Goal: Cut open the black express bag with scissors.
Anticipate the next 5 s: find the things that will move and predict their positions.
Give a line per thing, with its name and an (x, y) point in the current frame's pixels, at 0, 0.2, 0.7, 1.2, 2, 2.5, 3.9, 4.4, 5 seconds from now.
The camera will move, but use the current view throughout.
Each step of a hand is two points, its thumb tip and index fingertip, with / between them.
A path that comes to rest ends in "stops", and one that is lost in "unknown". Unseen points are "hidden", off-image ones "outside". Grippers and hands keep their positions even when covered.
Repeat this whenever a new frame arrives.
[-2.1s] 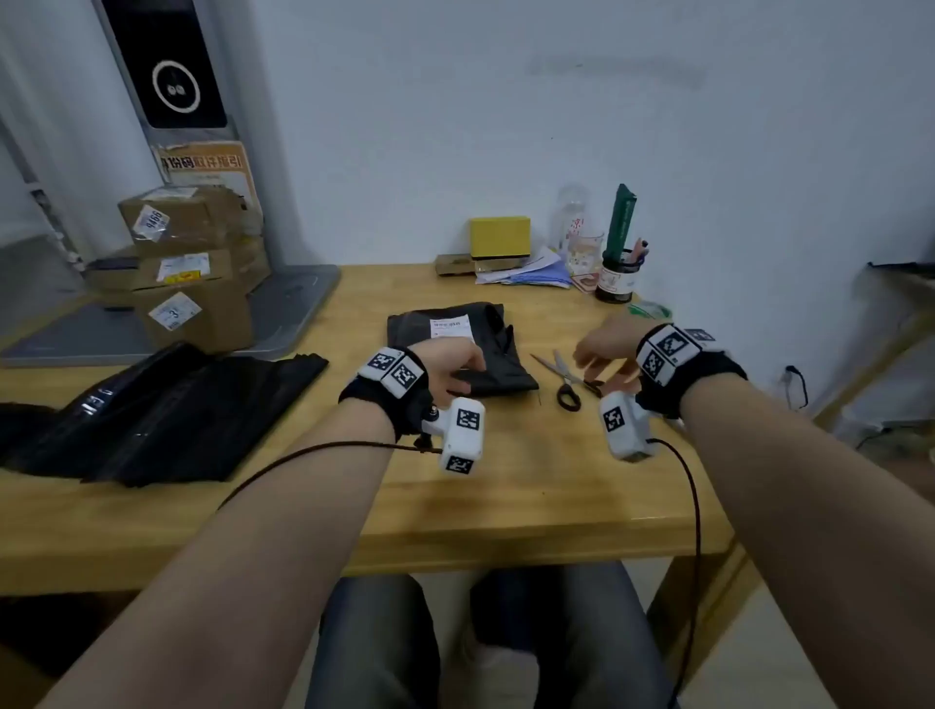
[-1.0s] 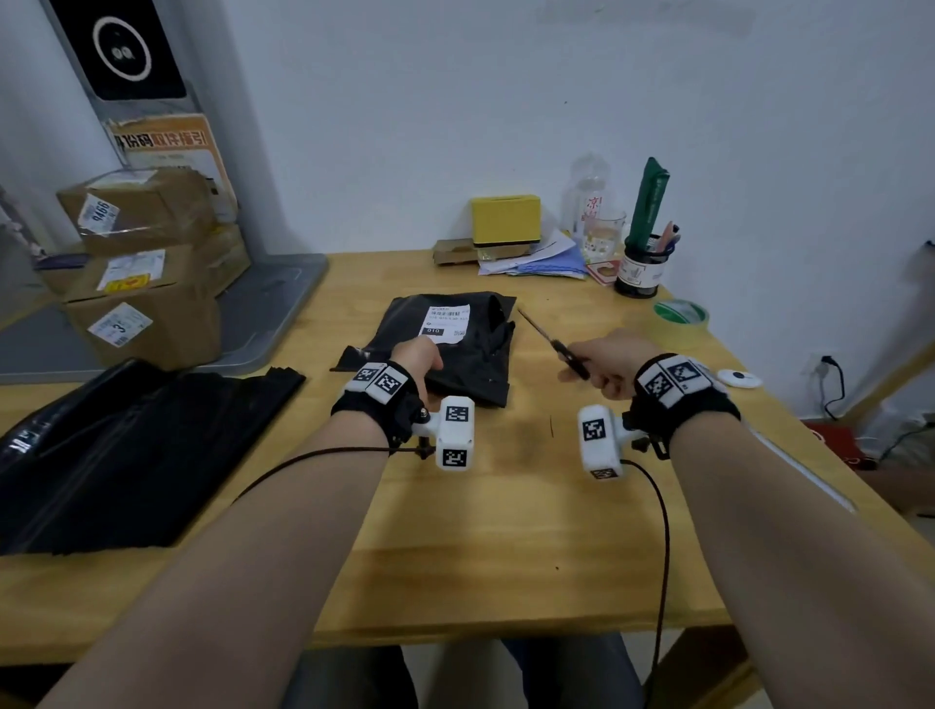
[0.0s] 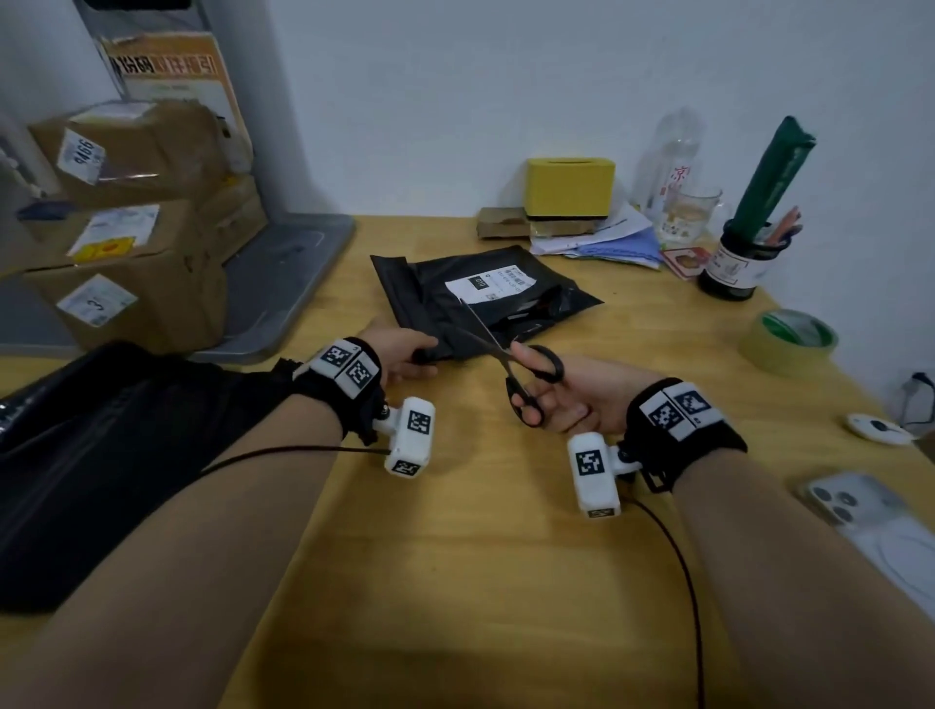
black-handled scissors: (507, 360) (511, 384) (485, 374) (471, 370) (469, 366) (470, 361) (453, 354) stops
left hand: (434, 340)/(427, 346) (440, 354)/(440, 362) (446, 349)/(449, 356) (449, 355)/(454, 354) (450, 358)/(456, 363) (451, 362)/(456, 366) (451, 374)/(458, 379) (452, 379)/(457, 385) (453, 386)/(455, 390)
right hand: (507, 350)/(518, 407) (512, 372)/(533, 435) (474, 357)/(497, 416) (464, 350)/(487, 406) (461, 349)/(487, 398) (459, 345)/(485, 394) (435, 341)/(468, 383) (438, 337)/(469, 381) (431, 337)/(463, 377)

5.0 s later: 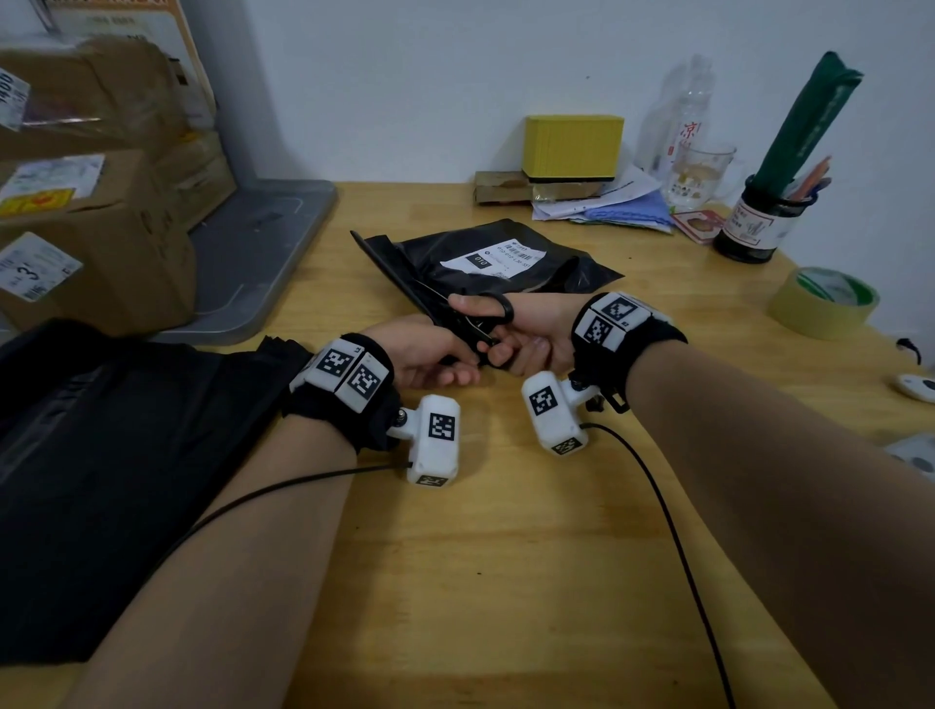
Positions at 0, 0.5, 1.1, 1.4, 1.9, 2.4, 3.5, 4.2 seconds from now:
black-handled scissors: (470, 319) (467, 317) (458, 312) (455, 314) (519, 365) (623, 428) (544, 248) (539, 269)
black express bag with white label: (486, 269) (486, 269) (483, 268) (483, 268) (526, 303) (550, 345) (510, 333) (532, 299)
left hand: (472, 361)/(476, 366) (473, 361)/(475, 362) (475, 379)/(472, 390) (474, 378)/(473, 388) (489, 411)/(489, 418) (520, 489)/(518, 506) (451, 353)/(460, 345) (462, 323)/(457, 321)
right hand: (448, 304)/(486, 349) (446, 303)/(484, 348) (440, 301)/(478, 344) (436, 303)/(476, 345) (500, 349)/(542, 404) (623, 413)/(647, 480) (534, 238)/(519, 305) (531, 259)/(520, 279)

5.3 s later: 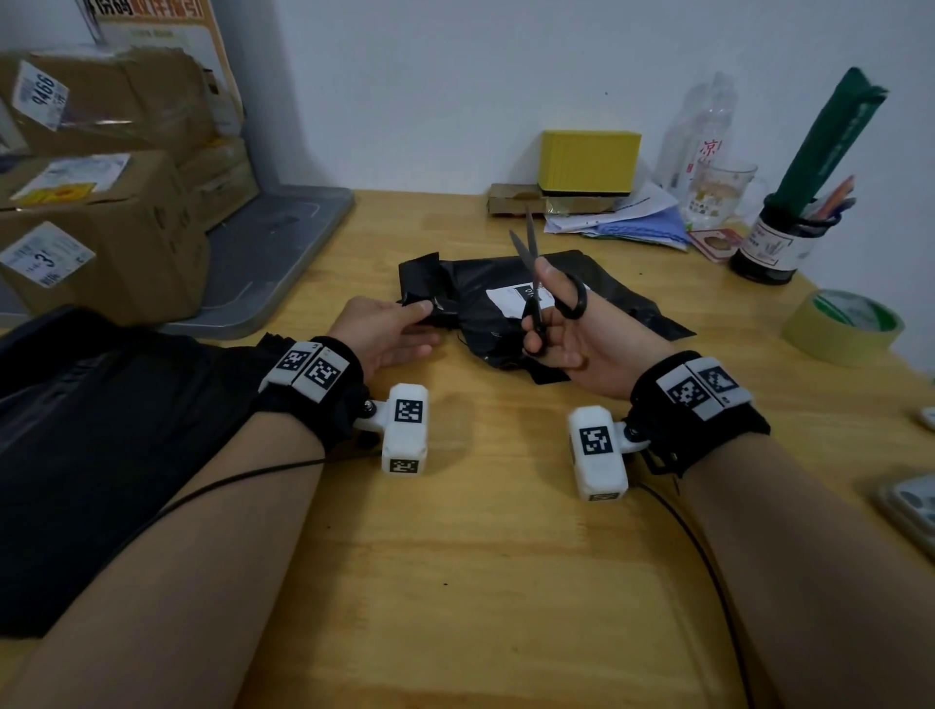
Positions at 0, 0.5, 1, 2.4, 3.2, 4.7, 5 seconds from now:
black-handled scissors: (535, 284) (522, 328) (489, 349) (459, 323) (457, 327) (457, 308) (450, 305)
black express bag with white label: (529, 310) (534, 310) (535, 313) (515, 300) (518, 300) (484, 297) (481, 298)
left hand: (433, 304)/(427, 314) (425, 300)/(380, 296) (431, 301)/(435, 315) (444, 321)/(443, 324) (443, 332)/(448, 329) (452, 333)/(449, 333) (453, 337)/(450, 340)
right hand: (532, 262)/(519, 293) (519, 301)/(515, 391) (482, 319)/(500, 411) (446, 300)/(476, 366) (436, 311)/(476, 362) (447, 297)/(489, 339) (435, 292)/(481, 341)

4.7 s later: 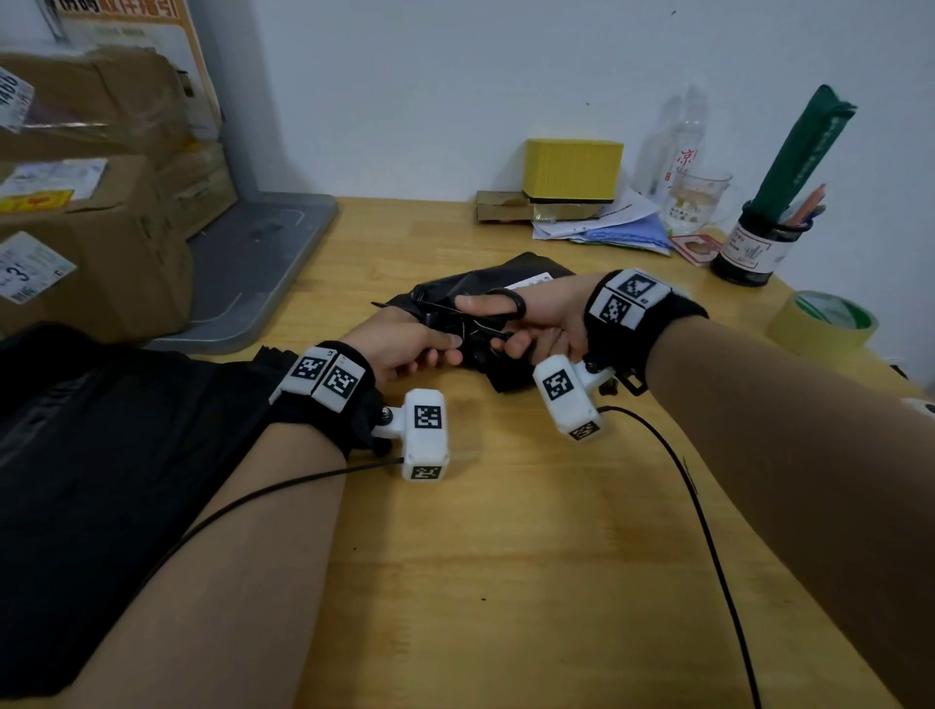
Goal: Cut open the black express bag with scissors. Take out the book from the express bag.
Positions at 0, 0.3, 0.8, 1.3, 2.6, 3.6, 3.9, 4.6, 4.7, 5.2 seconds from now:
black-handled scissors: (472, 316) (465, 314) (459, 315) (451, 310) (790, 380) outside stops
black express bag with white label: (494, 304) (492, 305) (488, 297) (482, 295) (539, 322) (539, 322) (539, 322) (539, 322) (539, 322) (510, 319)
strip of black plastic: hidden hidden hidden hidden (483, 376) (641, 314) (727, 299) (837, 387) stops
left hand: (459, 340)/(457, 341) (461, 345)/(460, 348) (462, 350)/(465, 347) (463, 356)/(462, 353) (512, 404)/(506, 410) (689, 406)/(673, 411) (670, 396)/(664, 401) (560, 373)/(561, 373) (530, 371)/(534, 374) (458, 340)/(455, 337)
right hand: (457, 305)/(503, 346) (446, 300)/(494, 349) (431, 306)/(480, 343) (427, 298)/(474, 339) (652, 373)/(662, 382) (703, 393)/(708, 399) (798, 335)/(800, 349) (679, 364)/(662, 393) (673, 331)/(641, 372) (595, 281)/(548, 322)

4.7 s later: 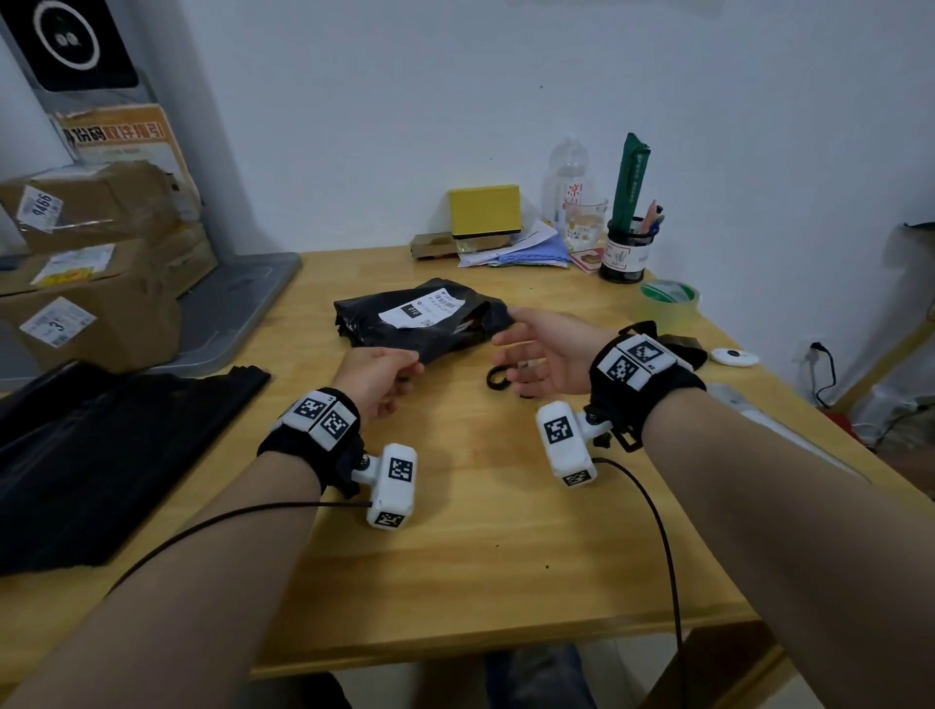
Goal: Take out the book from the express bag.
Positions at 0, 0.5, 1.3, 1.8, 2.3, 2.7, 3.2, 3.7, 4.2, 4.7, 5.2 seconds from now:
black express bag with white label: (421, 319) (407, 322) (411, 331) (463, 355) (458, 364) (452, 362) (450, 359) (400, 352) (423, 343) (428, 303) (393, 303)
brown leather-covered book: hidden hidden hidden hidden (473, 400) (455, 404) (457, 401) (417, 375) (422, 373) (433, 344) (428, 339)
left hand: (415, 354)/(419, 356) (373, 342)/(372, 341) (392, 366)/(382, 363) (478, 331)/(481, 333) (454, 324)/(464, 308) (395, 388)/(387, 390) (416, 376)/(398, 391) (363, 367)/(344, 386) (382, 360)/(364, 375) (370, 322)/(370, 329) (336, 318)/(336, 323)
right hand: (506, 313)/(493, 346) (459, 288)/(438, 322) (447, 333)/(450, 339) (479, 327)/(469, 377) (505, 356)/(499, 353) (512, 378)/(514, 377) (507, 377)/(506, 372) (461, 359)/(468, 369) (460, 355)/(458, 365) (476, 337)/(465, 339) (492, 325)/(482, 333)

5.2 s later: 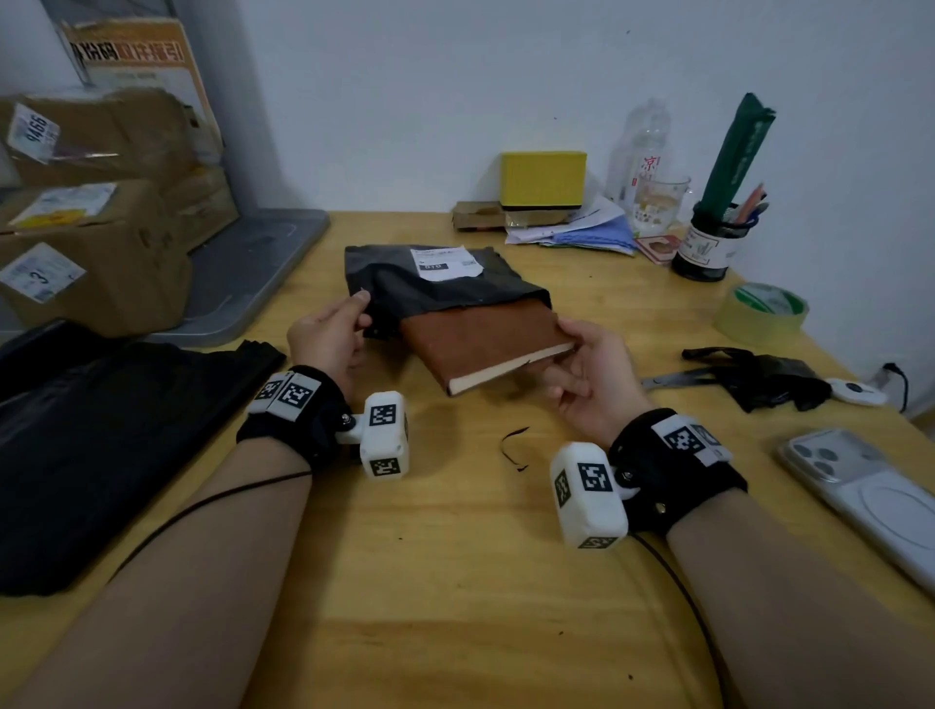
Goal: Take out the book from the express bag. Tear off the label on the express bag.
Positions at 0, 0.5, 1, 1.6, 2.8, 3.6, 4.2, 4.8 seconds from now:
black express bag with white label: (435, 284) (403, 281) (355, 329) (443, 309) (438, 320) (474, 277) (488, 282) (479, 280)
brown leather-covered book: (479, 336) (465, 342) (447, 323) (600, 273) (628, 293) stops
left hand: (366, 296)/(365, 301) (316, 287)/(318, 291) (339, 322)/(332, 316) (372, 309)/(366, 326) (387, 341)/(391, 317) (428, 316)/(412, 286) (464, 351)/(470, 344) (451, 333)/(440, 343)
right hand: (557, 324)/(543, 332) (570, 326)/(564, 346) (567, 322)/(560, 351) (643, 302)/(629, 308) (551, 318)/(537, 314) (512, 332)/(489, 332) (496, 349)/(474, 351) (486, 333)/(475, 335)

